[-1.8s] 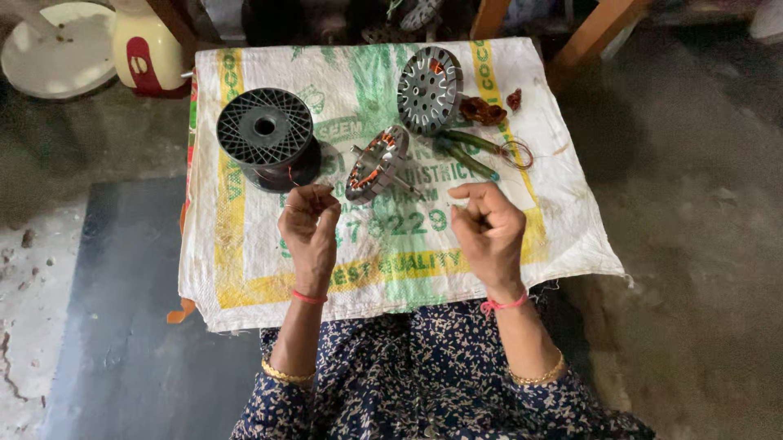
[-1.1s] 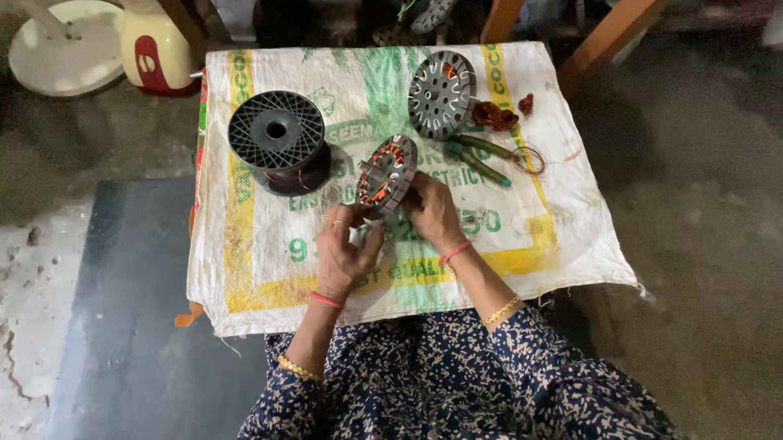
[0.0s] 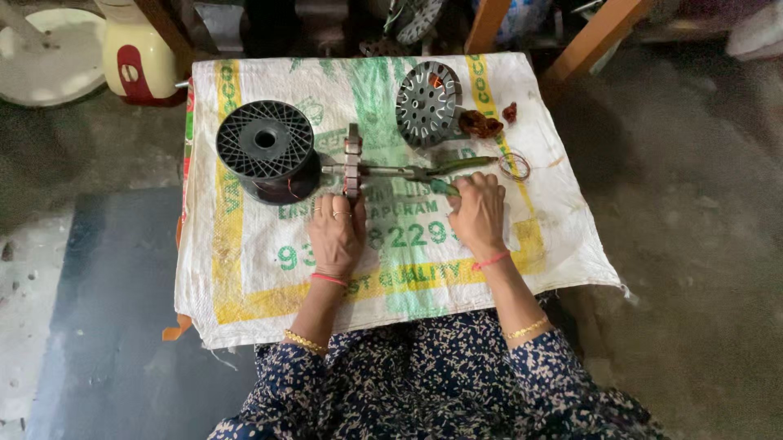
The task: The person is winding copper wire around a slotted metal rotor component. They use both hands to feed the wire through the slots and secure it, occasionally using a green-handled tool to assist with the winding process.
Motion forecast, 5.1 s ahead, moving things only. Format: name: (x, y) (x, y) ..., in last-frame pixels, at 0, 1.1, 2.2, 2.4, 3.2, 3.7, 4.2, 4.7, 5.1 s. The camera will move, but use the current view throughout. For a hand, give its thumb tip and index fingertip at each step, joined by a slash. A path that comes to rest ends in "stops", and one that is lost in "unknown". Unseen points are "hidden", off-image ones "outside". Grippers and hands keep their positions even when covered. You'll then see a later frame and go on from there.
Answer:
slotted metal rotor with ring of copper windings: (352, 163) (375, 169) (381, 174) (384, 176) (398, 173) (394, 168) (391, 167) stops
green-handled pliers: (438, 174) (417, 182) (427, 189) stops
small coil of copper wire: (514, 165) (479, 162) (515, 183) (522, 187) stops
thin copper wire strand: hidden hidden hidden hidden (392, 217) (401, 204) (392, 209) (383, 232) (385, 220)
left hand: (360, 201)/(346, 205) (383, 212)/(368, 211) (385, 219)/(370, 231) (398, 242)/(387, 251) (392, 202)/(378, 180) (396, 187)/(393, 173) (387, 200)/(382, 187) (384, 215)/(382, 212) (385, 235)/(386, 232)
right hand: (454, 202)/(456, 188) (433, 188)/(443, 175) (488, 194)/(500, 184) (419, 217)/(416, 208) (398, 228)/(393, 222) (401, 232)/(396, 223) (400, 229)/(396, 224) (388, 255)/(380, 248) (391, 222)/(386, 208)

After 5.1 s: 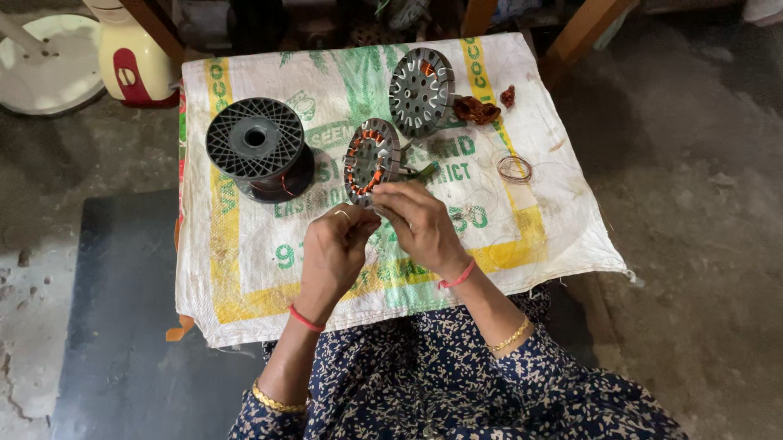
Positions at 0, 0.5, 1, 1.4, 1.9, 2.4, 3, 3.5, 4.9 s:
thin copper wire strand: (373, 208) (384, 191) (395, 168) (392, 155) (401, 163) (360, 205) (371, 184) (394, 162) (389, 152)
left hand: (374, 224)/(374, 220) (371, 194)/(367, 199) (375, 166)/(370, 165) (370, 145)/(366, 149) (339, 160)/(335, 169) (353, 214)/(345, 219) (360, 185)/(357, 190) (378, 158)/(371, 164) (357, 124)/(358, 131)
right hand: (379, 210)/(373, 195) (395, 191)/(391, 182) (406, 169)/(405, 167) (408, 162)/(407, 166) (408, 172)/(404, 173) (370, 213)/(362, 197) (383, 189)/(383, 192) (404, 164)/(412, 169) (409, 165)/(408, 165)

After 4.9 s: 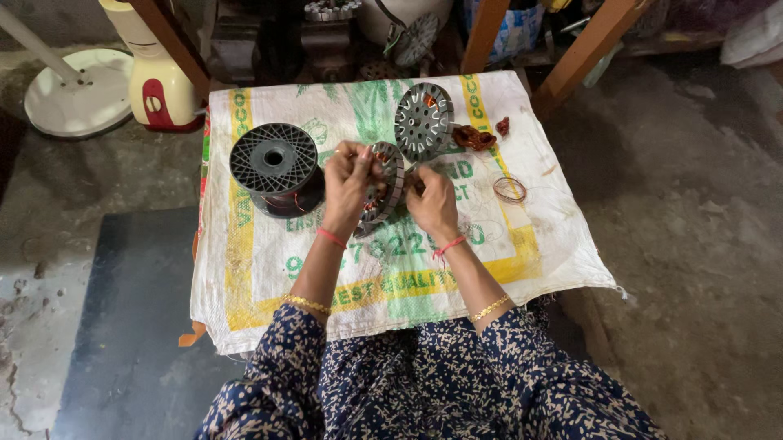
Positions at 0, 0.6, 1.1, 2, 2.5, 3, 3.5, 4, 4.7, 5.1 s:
thin copper wire strand: (394, 172) (403, 188) (357, 216) (358, 216) (361, 214) (375, 200) (369, 205) (362, 207) stops
left hand: (367, 146)/(368, 153) (331, 183)/(332, 190) (346, 210)/(349, 216) (351, 210)/(352, 217) (354, 211)/(355, 215) (372, 203)/(368, 209) (367, 209)/(365, 208) (362, 210)/(360, 207) stops
right hand: (412, 184)/(411, 185) (411, 188)/(415, 193) (384, 175)/(403, 163) (380, 178)/(399, 162) (380, 173)/(395, 165) (384, 184)/(390, 179) (384, 182)/(395, 169) (378, 167)/(398, 137) stops

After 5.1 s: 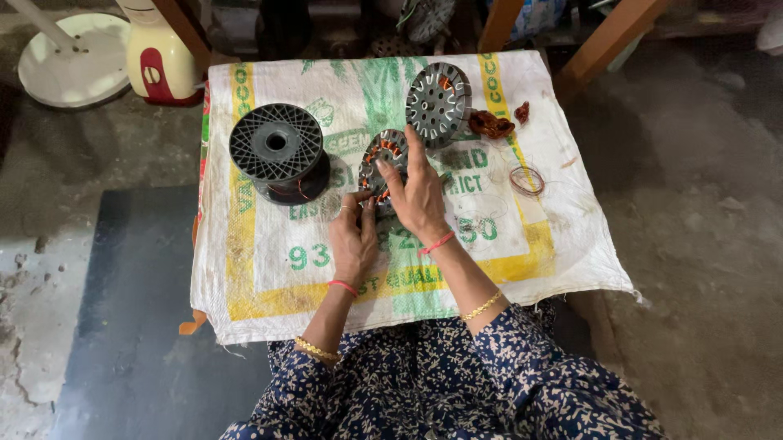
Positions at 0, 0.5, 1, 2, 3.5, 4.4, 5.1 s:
thin copper wire strand: (371, 198) (375, 208) (385, 220) (380, 206) (406, 177) (409, 166) (384, 150)
left hand: (369, 202)/(369, 197) (374, 212)/(368, 204) (382, 231)/(381, 227) (385, 224)/(359, 193) (384, 181)/(387, 161) (379, 157)/(373, 165) (337, 152)/(334, 157)
right hand: (383, 164)/(412, 126) (417, 194)/(420, 169) (388, 223)/(386, 212) (388, 205)/(389, 202) (419, 176)/(425, 181) (426, 172)/(429, 171) (428, 152)/(430, 151)

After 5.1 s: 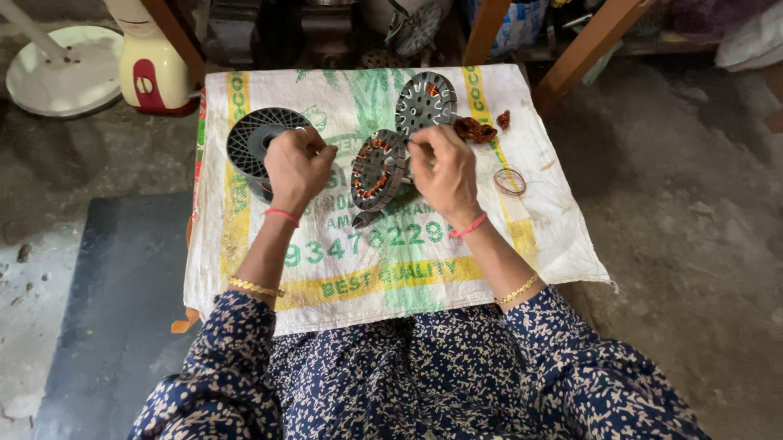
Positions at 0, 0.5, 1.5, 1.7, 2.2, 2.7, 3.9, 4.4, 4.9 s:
thin copper wire strand: (373, 145) (362, 181) (388, 172) (395, 177) (400, 172) (402, 159) (354, 184) (374, 185) (401, 181)
left hand: (329, 148)/(326, 153) (362, 180)/(364, 169) (381, 178)/(394, 148) (375, 174)/(393, 144) (375, 169)/(396, 144) (384, 157)/(378, 155) (342, 186)/(341, 182) (380, 189)/(391, 164) (380, 184)/(391, 163)
right hand: (414, 147)/(416, 146) (371, 181)/(373, 190) (397, 174)/(400, 175) (403, 181)/(406, 179) (409, 176)/(417, 176) (419, 166)/(424, 165) (364, 192)/(364, 173) (379, 185)/(380, 184) (408, 187)/(411, 186)

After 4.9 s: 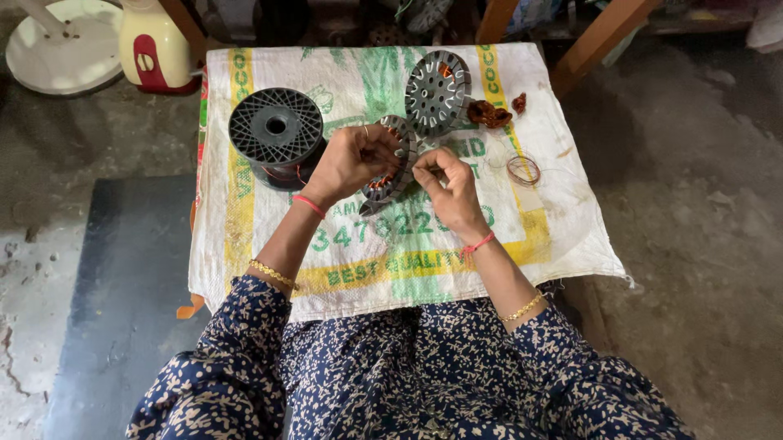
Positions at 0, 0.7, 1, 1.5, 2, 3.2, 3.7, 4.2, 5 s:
thin copper wire strand: (407, 167) (413, 166) (409, 145) (369, 146) (352, 180) (408, 167) (418, 171) (406, 145) (411, 148)
left hand: (386, 170)/(398, 148) (394, 163)/(392, 149) (395, 143)/(380, 146) (354, 148)/(348, 150) (344, 177)/(339, 180) (387, 166)/(392, 143) (393, 175)/(394, 162) (382, 142)/(378, 143) (315, 161)/(313, 160)
right hand: (415, 174)/(418, 173) (426, 169)/(428, 171) (422, 156)/(421, 157) (421, 163)/(416, 157) (375, 174)/(379, 154) (425, 169)/(431, 172) (433, 157)/(438, 160) (424, 150)/(428, 156) (425, 148)/(434, 154)

